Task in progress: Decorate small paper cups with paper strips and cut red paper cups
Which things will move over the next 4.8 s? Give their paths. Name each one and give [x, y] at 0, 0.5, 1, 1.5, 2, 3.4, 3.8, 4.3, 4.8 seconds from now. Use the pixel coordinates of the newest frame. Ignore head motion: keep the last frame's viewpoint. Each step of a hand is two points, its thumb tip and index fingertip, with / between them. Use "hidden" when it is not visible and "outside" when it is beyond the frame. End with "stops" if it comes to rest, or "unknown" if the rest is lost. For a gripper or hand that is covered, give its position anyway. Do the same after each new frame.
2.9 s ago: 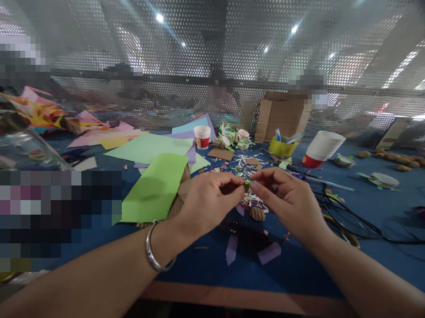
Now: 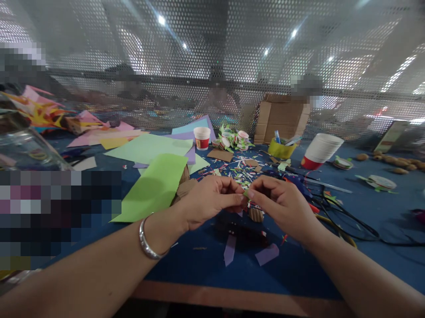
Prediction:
small green paper piece: [246, 193] [247, 192] [245, 189] [242, 186] [236, 176] [234, 171] [230, 170] [232, 168] [245, 178]
dark thread snips: [245, 232] [245, 232] [245, 232] [245, 232] [245, 232] [245, 232] [233, 227] [253, 184] [252, 181]
left hand: [256, 203]/[244, 198] [249, 197]/[244, 195] [249, 192]/[241, 193] [244, 187]/[238, 186] [238, 177]/[233, 179] [235, 172]/[229, 173] [230, 167]/[225, 169] [231, 168]/[225, 167] [249, 177]/[238, 178]
right hand: [247, 189]/[250, 200] [248, 188]/[250, 198] [249, 185]/[249, 195] [253, 182]/[252, 189] [318, 212]/[310, 215] [293, 230]/[283, 226] [239, 227]/[238, 232] [251, 191]/[256, 189] [251, 182]/[250, 186]

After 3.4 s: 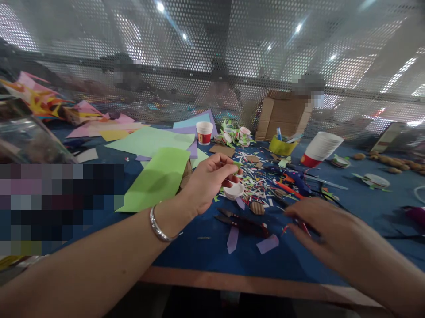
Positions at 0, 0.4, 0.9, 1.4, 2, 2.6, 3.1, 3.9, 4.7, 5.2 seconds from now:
small green paper piece: [238, 165] [234, 164] [236, 162] [250, 171] [253, 174] [252, 174] [242, 171] [247, 176] stops
dark thread snips: [245, 224] [237, 219] [259, 178] [258, 175] [258, 176] [257, 176] [256, 178] stops
left hand: [239, 166]/[234, 167] [235, 161]/[229, 163] [235, 162]/[229, 161] [254, 171]/[243, 171] [254, 175]/[244, 175] [255, 175]/[245, 176] [247, 171]/[239, 173] [250, 177]/[242, 178] [253, 176]/[243, 179] [250, 177]/[243, 179]
right hand: [293, 222]/[283, 219] [241, 219]/[240, 223] [255, 185]/[259, 183] [256, 176]/[253, 180] [256, 177]/[255, 183] [256, 176]/[255, 189] [259, 167]/[264, 184] [250, 177]/[251, 189] [253, 177]/[251, 190] [252, 177]/[254, 191]

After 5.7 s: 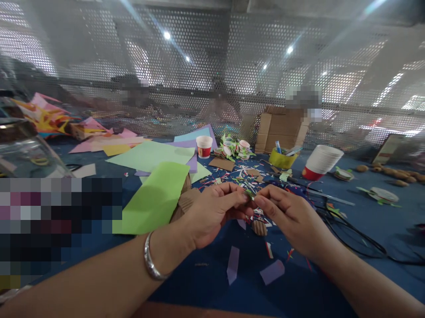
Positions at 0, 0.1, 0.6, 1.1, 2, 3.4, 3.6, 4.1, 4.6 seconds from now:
dark thread snips: [257, 199] [258, 199] [256, 197] [256, 198] hidden [258, 198] [259, 199] [269, 193] [272, 195]
left hand: [255, 194]/[245, 198] [254, 194]/[245, 199] [251, 195]/[241, 195] [250, 198]/[242, 197] [253, 194]/[243, 198] [261, 201]/[248, 202] [262, 199]/[249, 200] [258, 196]/[247, 200] [256, 201]/[247, 200]
right hand: [254, 196]/[257, 211] [255, 195]/[258, 212] [254, 196]/[259, 209] [254, 199]/[258, 211] [257, 194]/[261, 211] [255, 198]/[256, 211] [258, 196]/[262, 215] [253, 198]/[253, 203] [255, 198]/[255, 204]

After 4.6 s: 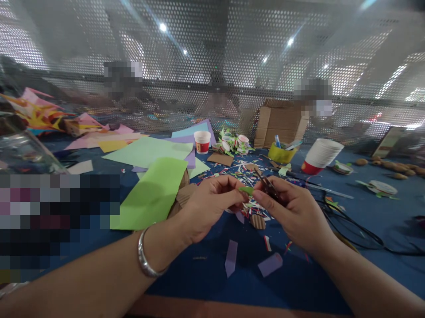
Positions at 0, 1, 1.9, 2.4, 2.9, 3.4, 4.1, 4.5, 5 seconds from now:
small green paper piece: [247, 190] [251, 189] [249, 192] [245, 183] [238, 176] [238, 177] [244, 185] [249, 189] [250, 189]
dark thread snips: [270, 189] [272, 188] [270, 187] [268, 182] [259, 190] [258, 191] [261, 195] stops
left hand: [253, 194]/[245, 194] [259, 192]/[247, 193] [262, 199]/[249, 197] [251, 183]/[240, 184] [235, 179]/[235, 175] [235, 180]/[235, 176] [250, 187]/[241, 186] [253, 192]/[240, 191] [259, 193]/[243, 192]
right hand: [252, 192]/[253, 198] [254, 193]/[254, 197] [252, 195]/[254, 197] [261, 183]/[256, 192] [261, 183]/[256, 207] [259, 185]/[255, 210] [259, 185]/[256, 211] [257, 187]/[260, 214] [255, 186]/[264, 213]

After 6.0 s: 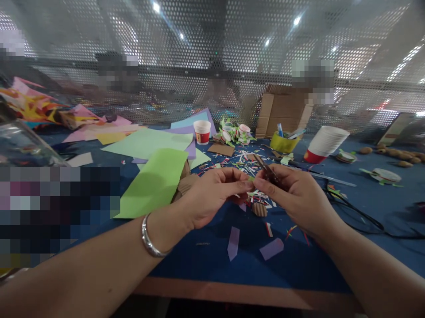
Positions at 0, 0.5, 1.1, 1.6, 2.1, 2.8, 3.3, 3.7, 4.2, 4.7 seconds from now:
dark thread snips: [269, 172] [272, 182] [265, 186] [265, 189] [265, 188] [268, 184] [269, 176] stops
left hand: [264, 182]/[249, 186] [257, 188]/[246, 183] [247, 185]/[243, 181] [245, 182]/[242, 179] [242, 180]/[240, 181] [244, 183]/[241, 181] [254, 183]/[244, 184] [253, 185]/[245, 185] [251, 184]/[249, 188] [250, 183]/[247, 189]
right hand: [250, 182]/[254, 187] [248, 182]/[254, 188] [251, 187]/[248, 187] [254, 192]/[248, 184] [254, 192]/[249, 181] [251, 183]/[251, 186] [254, 178]/[255, 184] [252, 179]/[254, 181] stops

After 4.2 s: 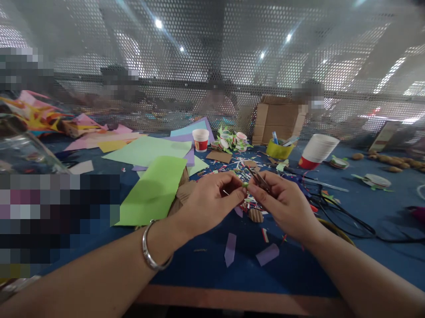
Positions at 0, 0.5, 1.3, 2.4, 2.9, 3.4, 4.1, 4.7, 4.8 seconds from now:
small green paper piece: [246, 187] [245, 187] [244, 188] [246, 187] [240, 188] [236, 173] [238, 186] [243, 199] [245, 200]
dark thread snips: [262, 183] [263, 181] [256, 183] [263, 177] [293, 183] [312, 203] [334, 227] hidden hidden
left hand: [247, 190]/[245, 195] [246, 190]/[243, 195] [242, 193]/[240, 200] [245, 191]/[241, 197] [240, 193]/[237, 200] [235, 174]/[231, 182] [235, 186]/[231, 194] [242, 199]/[236, 206] [242, 201]/[239, 207]
right hand: [246, 187]/[249, 192] [246, 185]/[249, 189] [241, 187]/[245, 194] [250, 179]/[251, 185] [270, 185]/[277, 191] unknown

